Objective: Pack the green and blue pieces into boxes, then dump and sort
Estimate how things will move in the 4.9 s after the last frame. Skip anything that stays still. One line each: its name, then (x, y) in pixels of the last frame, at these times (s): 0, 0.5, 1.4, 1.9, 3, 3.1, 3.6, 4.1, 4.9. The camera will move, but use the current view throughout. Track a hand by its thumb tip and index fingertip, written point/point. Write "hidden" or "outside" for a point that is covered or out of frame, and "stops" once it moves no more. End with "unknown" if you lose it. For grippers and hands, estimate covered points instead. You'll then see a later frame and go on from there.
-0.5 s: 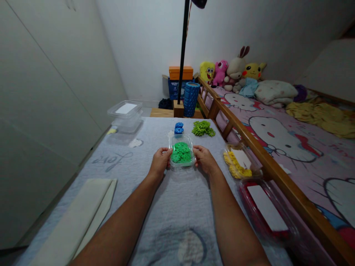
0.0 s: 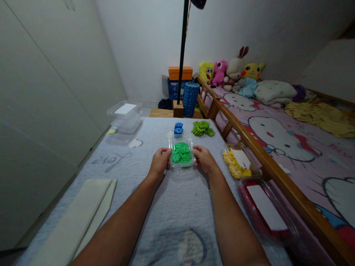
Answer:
plain clear plastic lid: (181, 149) (181, 148) (181, 138) (181, 139) (177, 141) (178, 143) (181, 151) stops
left hand: (173, 148)/(170, 152) (173, 152)/(169, 148) (172, 150)/(169, 146) (174, 151)/(169, 154) (165, 146)/(162, 150) (167, 147)/(164, 152) (172, 154)/(168, 157) (174, 154)/(170, 158) (176, 156)/(170, 156)
right hand: (191, 151)/(191, 150) (192, 151)/(191, 147) (192, 148)/(193, 144) (192, 148)/(196, 148) (193, 157)/(194, 152) (193, 158)/(193, 152) (191, 154)/(192, 151) (191, 156)/(192, 150) (191, 158)/(191, 150)

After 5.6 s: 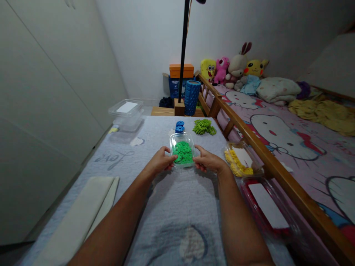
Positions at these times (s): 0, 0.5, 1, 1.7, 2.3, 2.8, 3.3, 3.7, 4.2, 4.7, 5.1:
left hand: (179, 156)/(171, 153) (178, 157)/(171, 152) (177, 156)/(172, 150) (174, 157)/(171, 141) (174, 156)/(171, 142) (173, 139)/(171, 141) (172, 140)/(171, 140) (173, 139)/(171, 140) (173, 139)/(171, 140) (176, 135)/(173, 140) (176, 145)/(171, 145)
right hand: (193, 161)/(191, 148) (193, 160)/(192, 146) (193, 153)/(194, 146) (189, 138)/(190, 142) (189, 140)/(190, 143) (189, 140)/(189, 143) (189, 140)/(190, 143) (189, 141)/(191, 140) (189, 139)/(192, 140) (190, 138)/(194, 143) (191, 141)/(193, 142)

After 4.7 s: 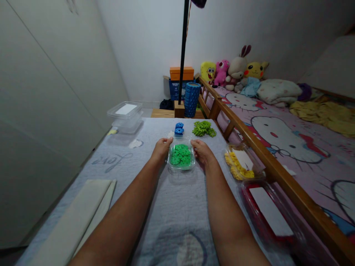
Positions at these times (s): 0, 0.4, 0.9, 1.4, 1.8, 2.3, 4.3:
clear box of green pieces: (181, 156) (181, 156) (182, 156) (175, 155) (170, 154) (160, 149) (156, 147)
plain clear plastic lid: (181, 153) (181, 153) (182, 154) (175, 152) (170, 151) (160, 146) (156, 143)
left hand: (175, 137)/(172, 142) (175, 147)/(170, 147) (174, 151)/(169, 148) (168, 150)/(163, 146) (162, 150)/(158, 146) (152, 146)/(147, 143) (148, 142)/(144, 140)
right hand: (189, 140)/(193, 145) (190, 143)/(193, 144) (191, 149)/(192, 143) (185, 149)/(187, 143) (178, 147)/(183, 143) (192, 135)/(195, 134) unknown

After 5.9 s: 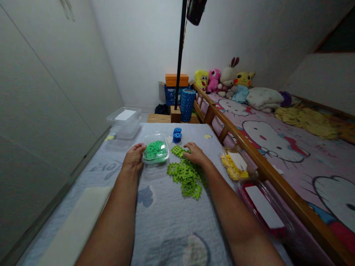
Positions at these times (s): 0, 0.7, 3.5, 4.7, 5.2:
clear box of green pieces: (156, 151) (167, 144) (211, 142) (219, 143) (218, 143)
plain clear plastic lid: (156, 148) (167, 140) (211, 139) (219, 140) (219, 140)
left hand: (148, 147)/(143, 145) (159, 141)/(153, 138) (210, 140)/(204, 136) (217, 144)/(215, 139) (217, 144)/(214, 139)
right hand: (184, 155)/(183, 149) (197, 165)/(193, 160) (221, 140)/(217, 139) unknown

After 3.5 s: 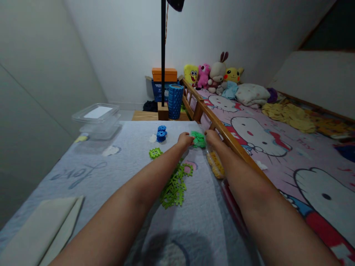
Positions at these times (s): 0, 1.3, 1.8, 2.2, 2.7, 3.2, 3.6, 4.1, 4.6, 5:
clear box of green pieces: (198, 140) (205, 141) stops
plain clear plastic lid: (199, 136) (206, 137) stops
left hand: (196, 138)/(190, 134) (203, 141)/(201, 137) (203, 141)/(200, 137) (201, 138)/(198, 136) (161, 141)/(160, 138) (135, 155)/(134, 150) (122, 151)/(120, 145) (95, 141)/(94, 136) (99, 131)/(96, 120) (101, 127)/(101, 122)

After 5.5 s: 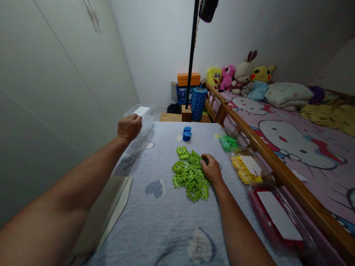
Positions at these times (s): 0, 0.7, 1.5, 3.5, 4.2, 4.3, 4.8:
empty clear plastic box: (141, 120) (160, 155) (161, 157) (165, 160) stops
clear lid with white label: (140, 112) (160, 152) (162, 154) (145, 153) stops
left hand: (140, 123)/(141, 122) (164, 171)/(165, 172) (168, 166)/(165, 166) (155, 168)/(150, 159) (154, 169)/(152, 162) stops
right hand: (202, 161)/(200, 157) (203, 162)/(200, 157) (174, 170)/(170, 163) (198, 162)/(198, 154) (200, 164)/(201, 163) (200, 164)/(201, 163) (202, 162)/(202, 159)

